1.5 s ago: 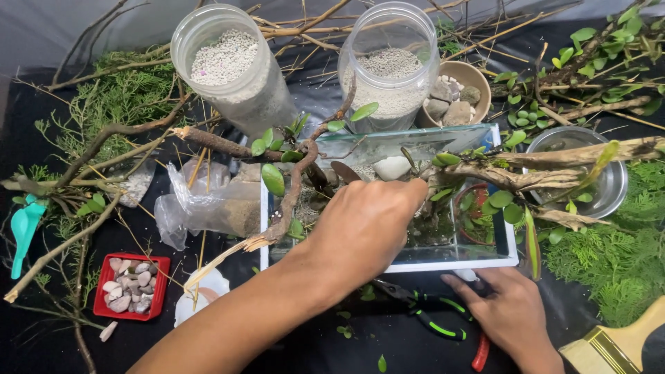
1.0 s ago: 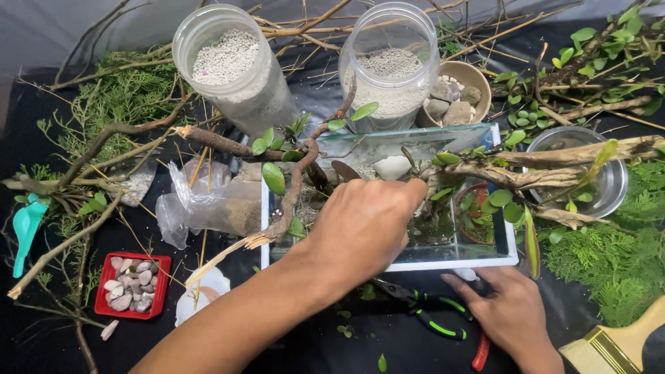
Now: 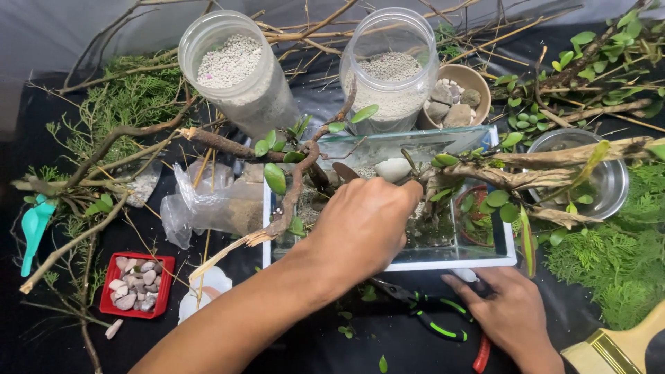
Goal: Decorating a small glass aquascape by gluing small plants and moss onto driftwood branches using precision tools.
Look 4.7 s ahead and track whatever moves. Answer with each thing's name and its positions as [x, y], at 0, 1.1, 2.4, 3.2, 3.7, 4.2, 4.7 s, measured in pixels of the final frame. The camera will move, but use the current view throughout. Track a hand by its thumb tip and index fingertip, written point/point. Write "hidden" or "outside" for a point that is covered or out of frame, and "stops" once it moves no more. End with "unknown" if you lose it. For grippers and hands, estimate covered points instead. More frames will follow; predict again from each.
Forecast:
metal curved-tip tweezers: hidden hidden [399, 332] [399, 337] [534, 325] [550, 263] [548, 263]
left hand: [369, 214]/[393, 215] [381, 222]/[393, 221] [365, 338]/[356, 344] [373, 337]/[367, 335] [373, 328]/[378, 324] [374, 306]/[368, 312] [371, 301]/[365, 307]
right hand: [450, 282]/[464, 272] [451, 282]/[465, 271] [401, 336]/[392, 326] [432, 346]/[428, 353] [575, 332]/[567, 340] [538, 255]/[544, 273] [524, 253]/[532, 264]

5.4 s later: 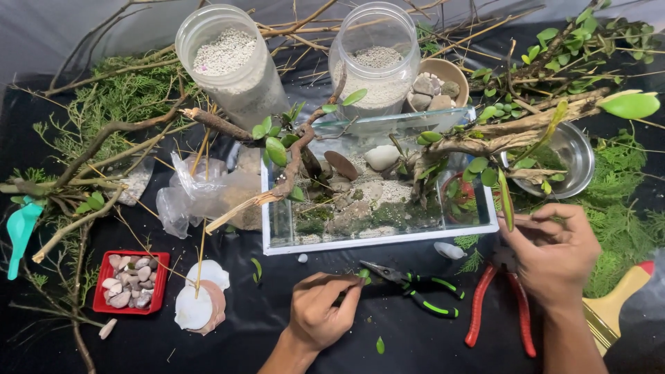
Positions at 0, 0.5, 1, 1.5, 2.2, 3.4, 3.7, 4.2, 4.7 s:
metal curved-tip tweezers: [530, 218] [576, 248] [404, 233] hidden hidden hidden hidden hidden hidden
small tuft of moss: hidden [537, 243] [368, 222] hidden hidden hidden hidden hidden hidden
right hand: [501, 222]/[532, 213] [605, 261]/[606, 255] [411, 248]/[425, 236] [378, 204]/[373, 212] [387, 189]/[370, 208] [396, 190]/[389, 209] [389, 189]/[385, 206] [380, 180]/[359, 192] [384, 191]/[356, 193]

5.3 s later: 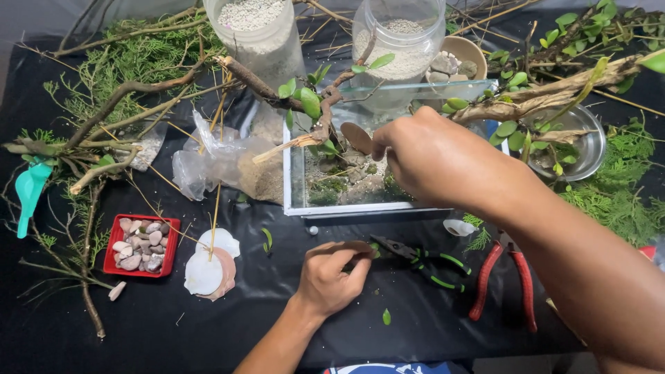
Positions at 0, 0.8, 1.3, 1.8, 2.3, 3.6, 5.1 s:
metal curved-tip tweezers: hidden [391, 176] [390, 175] hidden hidden [380, 169] [435, 227]
left hand: [364, 252]/[368, 253] [364, 251]/[369, 251] [365, 251]/[370, 252] [365, 251]/[368, 251] [364, 251]/[369, 251] [365, 252]/[368, 252] [377, 253]/[360, 249]
right hand: [404, 150]/[378, 160] [433, 164]/[425, 178] [426, 163]/[384, 164] [418, 166]/[384, 176] [398, 177]/[378, 183] [393, 153]/[374, 155] [513, 242]/[491, 232]

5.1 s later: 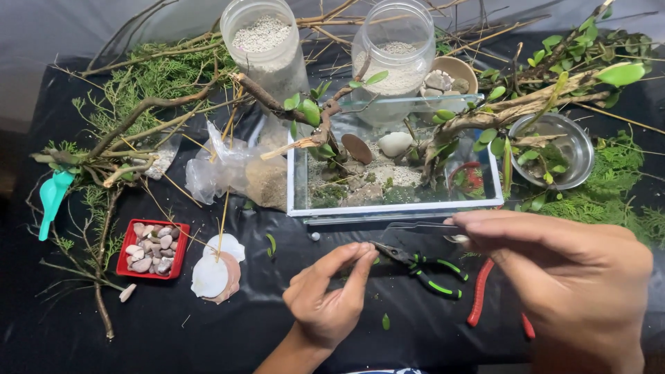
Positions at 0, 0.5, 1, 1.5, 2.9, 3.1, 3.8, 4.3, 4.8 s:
metal curved-tip tweezers: [424, 223] [430, 242] [394, 276] [362, 242] [367, 249] [365, 248] [356, 251] [359, 256] [359, 269]
green and black needle-nose pliers: [416, 264] [416, 264] [416, 264] [414, 262] [422, 276] [422, 277] [422, 280] [422, 279] [421, 295]
left hand: [372, 250]/[356, 245] [351, 251]/[364, 245] [378, 284]/[385, 271] [363, 262]/[378, 257] [359, 260]/[361, 249] [357, 260]/[357, 249] [345, 261]/[347, 252] [347, 266]/[350, 260] [345, 277]/[338, 277]
right hand: [495, 237]/[473, 227] [484, 250]/[470, 249] [431, 322]/[414, 306] [410, 279]/[423, 261] [435, 296]/[418, 292] [434, 293]/[432, 301] [443, 300]/[414, 287] [446, 301]/[423, 293] [423, 309]/[438, 319]

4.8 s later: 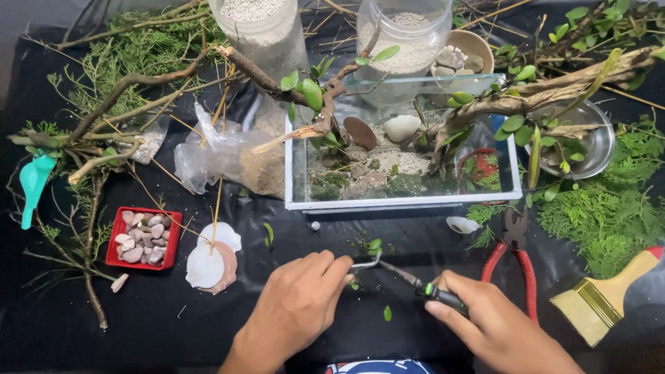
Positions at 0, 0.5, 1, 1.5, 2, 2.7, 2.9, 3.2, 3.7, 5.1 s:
metal curved-tip tweezers: [364, 265] [354, 259] [347, 267] [350, 283] [350, 270] [348, 277] [345, 279] [334, 289] [330, 291] [380, 273]
green and black needle-nose pliers: [426, 289] [411, 283] [402, 288] [421, 287] [421, 293] [409, 289] [398, 293] [386, 297] [384, 298] [402, 265]
left hand: [348, 274]/[341, 273] [339, 270]/[327, 286] [337, 281]/[327, 297] [339, 300]/[327, 316] [336, 282]/[329, 296] [332, 291]/[327, 311] [339, 292]/[329, 314] [329, 304]/[319, 325] [326, 310]/[313, 327] [369, 287]/[370, 272]
right hand: [429, 305]/[444, 315] [414, 296]/[423, 310] [403, 298]/[412, 314] [422, 302]/[416, 308] [426, 309]/[426, 313] [413, 303]/[432, 313] [402, 304]/[411, 315] [391, 306]/[406, 317] [387, 307]/[397, 319] [405, 297]/[411, 282]

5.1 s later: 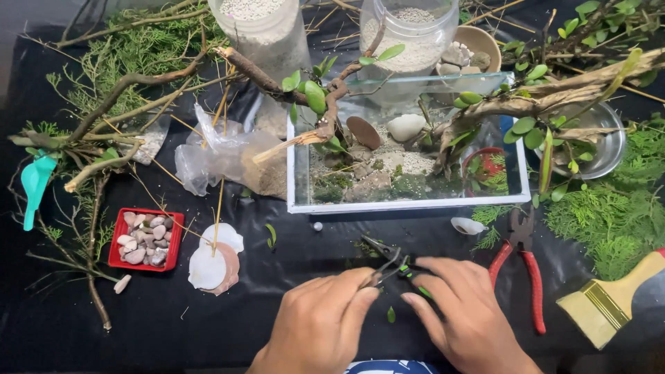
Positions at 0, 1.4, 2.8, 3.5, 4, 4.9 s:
metal curved-tip tweezers: [382, 276] [616, 249] [598, 220] [580, 249] [541, 271] [457, 317]
small leafy plant sprig: hidden hidden [565, 231] [472, 295] [394, 264] [368, 261]
left hand: [371, 290]/[372, 274] [370, 257]/[376, 248] [380, 255]/[381, 261] [473, 313]/[476, 276] [379, 260]/[360, 238] [367, 270]/[333, 255]
right hand: [407, 298]/[414, 284] [584, 231]/[592, 227] [617, 218]/[626, 212] [585, 248]/[595, 235] [538, 270]/[553, 266] [477, 328]/[491, 325]

